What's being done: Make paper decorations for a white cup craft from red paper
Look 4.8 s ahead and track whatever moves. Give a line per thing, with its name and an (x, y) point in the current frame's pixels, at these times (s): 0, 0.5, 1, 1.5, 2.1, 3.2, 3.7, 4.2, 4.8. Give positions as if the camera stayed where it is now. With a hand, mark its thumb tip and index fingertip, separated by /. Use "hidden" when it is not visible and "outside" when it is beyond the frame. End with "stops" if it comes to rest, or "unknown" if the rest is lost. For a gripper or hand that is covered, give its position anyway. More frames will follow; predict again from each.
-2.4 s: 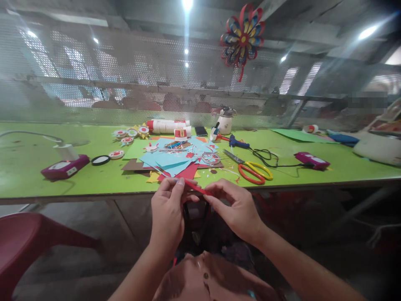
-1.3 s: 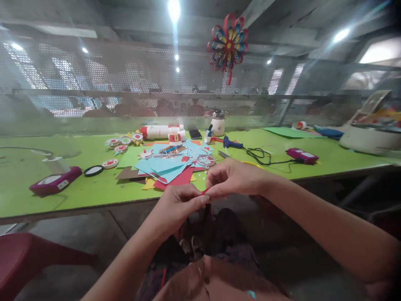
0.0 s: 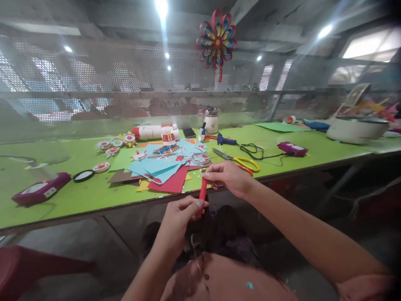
red pointed paper strip: (203, 191) (200, 190) (204, 188) (203, 185) (200, 160) (200, 157) (200, 156) (196, 161) (188, 152)
left hand: (204, 200)/(208, 205) (202, 202)/(205, 211) (190, 206)/(192, 212) (210, 175)/(202, 180) (204, 157)/(199, 160) (180, 147)/(179, 150) (192, 149)/(192, 154) (198, 150)/(196, 156) (191, 145)/(188, 150)
right hand: (202, 176)/(206, 182) (199, 174)/(204, 178) (205, 169)/(209, 173) (203, 162)/(206, 169) (199, 145)/(202, 149) (199, 143)/(201, 147) (199, 141)/(201, 146) (194, 146)/(196, 151) (205, 134)/(204, 141)

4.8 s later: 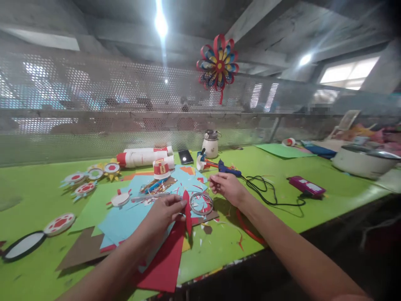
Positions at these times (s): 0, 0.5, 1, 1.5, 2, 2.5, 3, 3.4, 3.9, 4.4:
red pointed paper strip: (187, 212) (172, 197) (175, 201) (180, 208) (180, 208) (180, 209) (185, 213) (188, 213) (181, 219) (176, 203)
thin tape ring: (201, 204) (201, 204) (203, 202) (205, 200) (208, 198) (208, 187) (202, 194) (196, 195) (199, 211) (189, 194)
tangle of white and red paper scraps: (203, 206) (203, 206) (205, 207) (207, 209) (207, 204) (203, 197) (200, 204) (202, 207) (205, 211) (215, 205)
left hand: (191, 202)/(186, 206) (172, 187)/(168, 189) (175, 191)/(171, 193) (182, 198)/(176, 200) (183, 198)/(177, 201) (183, 198)/(178, 201) (188, 203)/(186, 204) (188, 203)/(187, 204) (184, 208)/(183, 209) (178, 194)/(175, 195)
right hand: (208, 177)/(207, 184) (194, 199)/(192, 188) (197, 217)/(195, 208) (209, 205)/(205, 205) (210, 190)/(206, 179) (203, 181)/(203, 184) (195, 185)/(198, 191) (194, 187)/(195, 188) (199, 195)/(189, 188) (212, 199)/(211, 203)

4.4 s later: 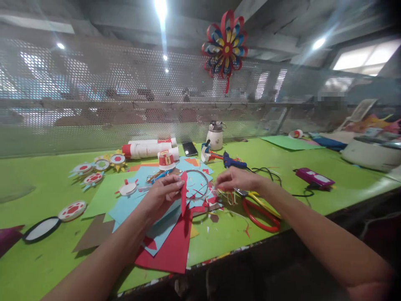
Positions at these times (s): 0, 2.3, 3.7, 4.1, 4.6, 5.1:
red pointed paper strip: (184, 192) (188, 198) (190, 202) stops
thin tape ring: (195, 184) (205, 153) stops
tangle of white and red paper scraps: (222, 194) (227, 155) (224, 167) (223, 167) (231, 176) (252, 222)
left hand: (185, 184)/(183, 184) (193, 189)/(187, 195) (196, 194)/(190, 199) stops
right hand: (218, 189)/(217, 192) (234, 153)/(235, 153) (321, 252)/(318, 256) (224, 169)/(225, 164) (231, 177)/(229, 175) (270, 241)/(257, 231)

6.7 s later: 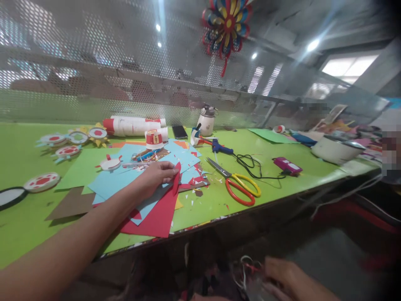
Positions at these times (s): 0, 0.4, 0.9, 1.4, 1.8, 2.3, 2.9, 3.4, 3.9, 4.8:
red pointed paper strip: (177, 178) (177, 176) (170, 172) (173, 175) (175, 171) (183, 174) (189, 186) stops
tangle of white and red paper scraps: (249, 272) (226, 231) (226, 231) (226, 231) (226, 231) hidden hidden hidden hidden hidden
black and blue marker pen: (197, 130) (197, 130) (197, 130) (197, 130) (197, 130) (197, 130) (197, 130) (197, 130) (197, 130) (202, 122)
left hand: (182, 173)/(176, 175) (183, 170)/(178, 173) (173, 165)/(168, 161) (177, 168)/(173, 160) (180, 165)/(172, 163) (164, 151)/(161, 153) (186, 186)/(184, 187) (186, 190)/(189, 188) stops
right hand: (267, 285)/(272, 298) (207, 167)/(206, 168) (184, 190)/(189, 181) (212, 176)/(209, 178) (183, 160)/(182, 162) (183, 159)/(189, 163) (190, 174)/(191, 177) (189, 169)/(190, 170) (199, 153)/(200, 158) unknown

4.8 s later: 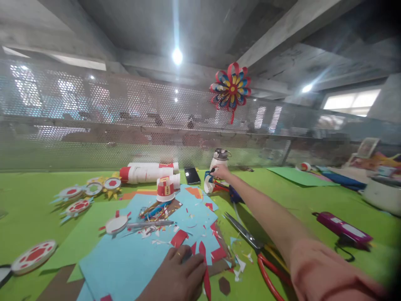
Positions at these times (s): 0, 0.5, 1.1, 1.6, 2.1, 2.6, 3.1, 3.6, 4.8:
black and blue marker pen: (216, 168) (218, 164) (224, 210) (218, 226) (217, 227) (216, 227) (215, 228) (215, 229) (226, 220)
left hand: (202, 275)/(206, 270) (203, 277)/(207, 269) (203, 287)/(209, 273) (197, 286)/(210, 266) stops

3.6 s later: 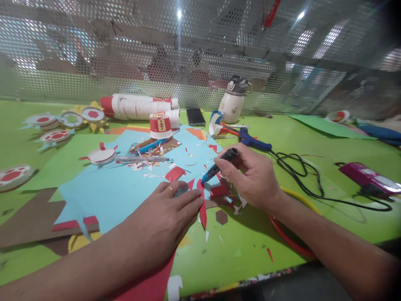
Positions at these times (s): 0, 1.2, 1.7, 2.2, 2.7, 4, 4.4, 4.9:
black and blue marker pen: (219, 166) (240, 154) (221, 165) (218, 167) (217, 166) (217, 168) (217, 168) (232, 159)
right hand: (216, 162)/(220, 162) (241, 148)/(241, 156) (219, 162)/(222, 164) (216, 165)/(219, 165) (215, 165)/(218, 165) (211, 167)/(218, 167) (213, 165)/(217, 165) (235, 149)/(236, 158)

